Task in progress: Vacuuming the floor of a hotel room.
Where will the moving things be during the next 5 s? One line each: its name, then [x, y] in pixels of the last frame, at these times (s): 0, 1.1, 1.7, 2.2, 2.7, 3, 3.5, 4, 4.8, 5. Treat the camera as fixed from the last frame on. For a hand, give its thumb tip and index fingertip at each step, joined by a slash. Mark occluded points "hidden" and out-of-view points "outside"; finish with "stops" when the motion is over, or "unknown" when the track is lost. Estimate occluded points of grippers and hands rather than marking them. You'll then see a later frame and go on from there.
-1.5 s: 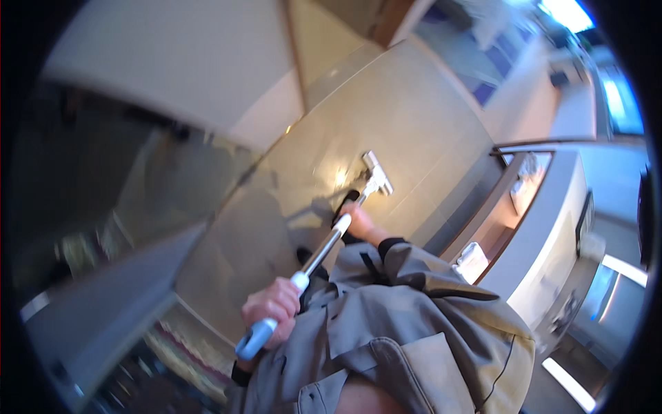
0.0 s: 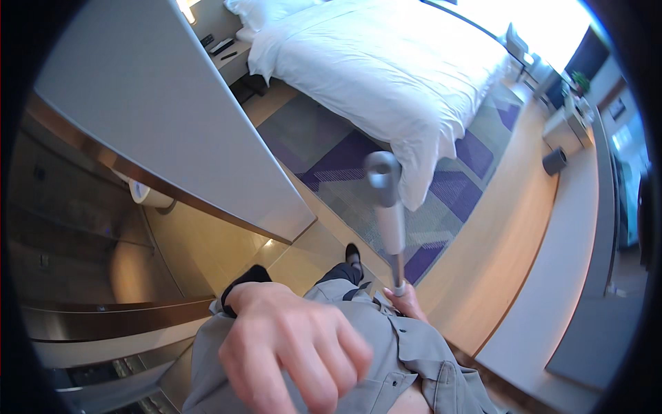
white sponge mop with metal pole: [397, 267] [276, 67] [221, 59] [212, 57] [223, 67] [242, 78] [349, 87] [307, 70] [522, 223] [515, 206]
left hand: outside [262, 31]/[255, 36] [193, 42]/[191, 44] [188, 15]/[188, 18] [199, 46]/[202, 48] [235, 39]/[241, 39] outside [333, 2]/[343, 6] unknown
right hand: [384, 292]/[392, 293] [288, 102]/[286, 100] [242, 78]/[240, 77] [226, 85]/[223, 87] [241, 86]/[239, 85] [259, 103]/[255, 107] [371, 123]/[367, 128] [322, 106]/[317, 107] [513, 239]/[505, 247] [503, 228]/[493, 233]

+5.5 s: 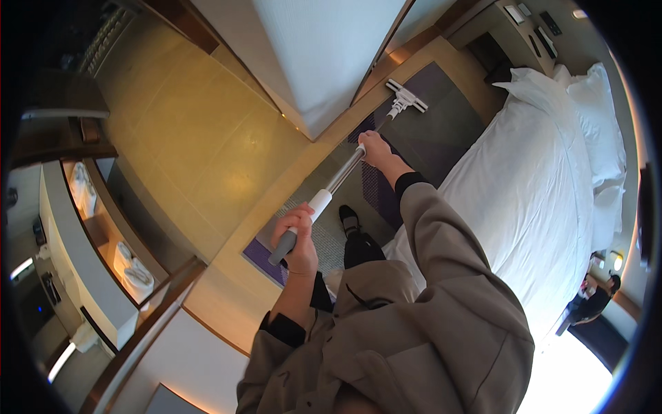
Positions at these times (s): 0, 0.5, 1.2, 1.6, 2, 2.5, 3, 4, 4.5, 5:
white sponge mop with metal pole: [353, 160] [213, 306] [348, 201] [381, 190] [215, 301] [194, 326] [465, 95] [418, 75] [252, 300] [219, 359]
left hand: [308, 219]/[302, 220] [153, 387]/[160, 390] [279, 293]/[278, 296] [365, 249]/[355, 245] [166, 390]/[158, 386] outside [463, 110]/[459, 101] [414, 86]/[406, 86] [220, 405]/[214, 403] outside
right hand: [357, 155]/[358, 146] [222, 295]/[221, 289] [348, 190]/[347, 181] [386, 173]/[388, 162] [223, 283]/[223, 280] [204, 309]/[203, 299] [444, 101]/[451, 100] [399, 87]/[397, 83] [262, 275]/[261, 272] [231, 341]/[231, 330]

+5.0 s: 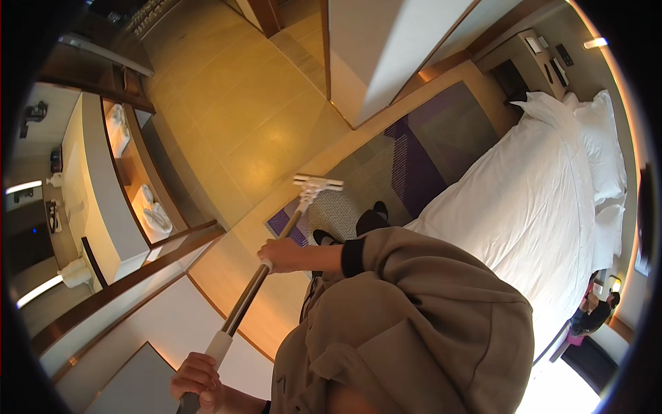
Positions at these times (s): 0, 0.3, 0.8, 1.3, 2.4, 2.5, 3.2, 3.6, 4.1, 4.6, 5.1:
white sponge mop with metal pole: [261, 273] [383, 163] [463, 79] [401, 135] [300, 308] [293, 323] [248, 383] [202, 365] [243, 398] [307, 392] [288, 410]
left hand: [207, 396]/[202, 387] [340, 222]/[322, 222] [473, 84]/[468, 81] [396, 175]/[387, 175] outside outside outside [211, 404]/[210, 407] outside outside outside
right hand: [264, 275]/[266, 263] [372, 173]/[375, 166] [450, 89]/[454, 86] [393, 149]/[393, 143] [311, 248]/[308, 241] [310, 259]/[302, 253] [249, 347]/[243, 344] [205, 335]/[204, 333] [249, 372]/[248, 371] [313, 366]/[312, 366] [283, 383]/[278, 383]

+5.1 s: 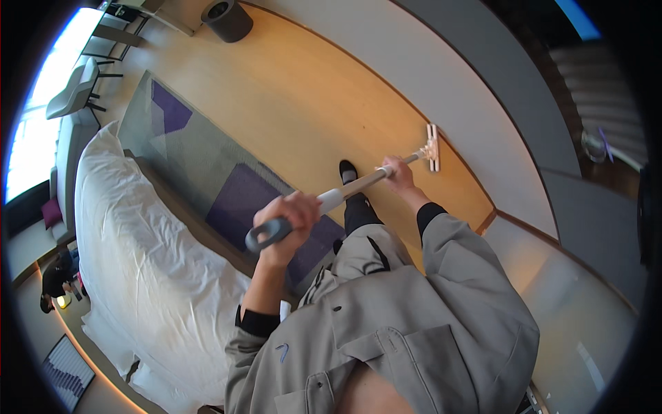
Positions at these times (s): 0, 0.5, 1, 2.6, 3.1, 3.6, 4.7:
white sponge mop with metal pole: [366, 180] [256, 132] [222, 116] [153, 26] [144, 35] [140, 31] [154, 52]
left hand: [317, 227]/[298, 227] [158, 208]/[150, 222] [108, 165]/[107, 175] [92, 36]/[94, 39] [87, 40]/[86, 45] [79, 47]/[77, 51] [75, 71]/[74, 75]
right hand: [376, 169]/[385, 168] [270, 142]/[270, 139] [260, 127]/[260, 124] [180, 45]/[185, 44] [164, 53]/[168, 53] [162, 46]/[164, 44] [219, 26]/[230, 19]

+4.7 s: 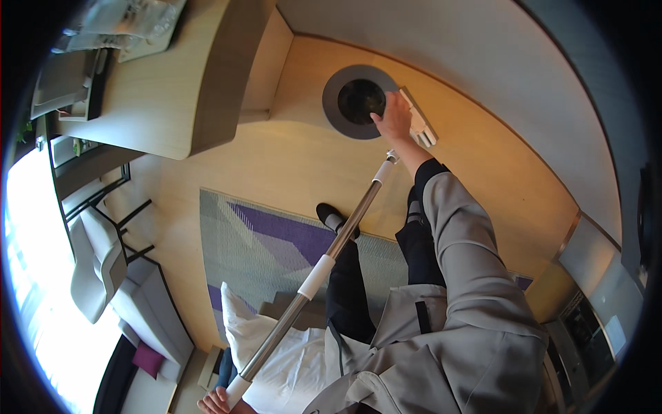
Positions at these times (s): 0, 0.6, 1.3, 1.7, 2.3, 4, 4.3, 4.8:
white sponge mop with metal pole: [336, 246] [340, 255] [326, 249] [334, 249] [335, 254] [264, 265] [281, 269] [317, 339]
gray cylindrical trash bin: [360, 101] [359, 101] [472, 127] [493, 137] stops
left hand: [213, 412]/[219, 413] outside outside outside [188, 412]/[196, 409] outside outside outside
right hand: [373, 118]/[389, 102] [374, 132]/[367, 122] [483, 158]/[476, 145] [486, 153]/[485, 145] [345, 204]/[359, 204] [490, 159]/[496, 151] [493, 159]/[500, 146] [315, 301]/[318, 291]

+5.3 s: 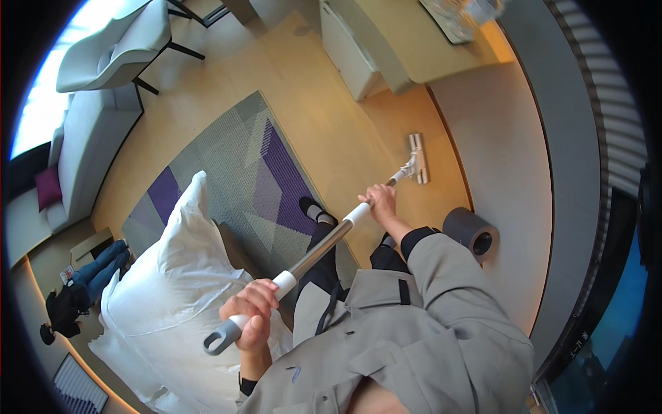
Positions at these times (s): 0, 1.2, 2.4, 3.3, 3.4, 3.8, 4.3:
white sponge mop with metal pole: [343, 227] [163, 46] [173, 114] [288, 17] [287, 35] [290, 128] [231, 78]
left hand: [260, 323]/[256, 317] [64, 58]/[65, 63] [75, 213]/[76, 212] [291, 43]/[284, 47] [289, 76]/[279, 80] [320, 295]/[311, 306] [271, 136]/[270, 150]
right hand: [360, 197]/[368, 200] [217, 60]/[227, 60] [185, 113]/[187, 110] [297, 12]/[286, 11] [294, 28]/[283, 28] [300, 161]/[295, 162] [247, 84]/[243, 87]

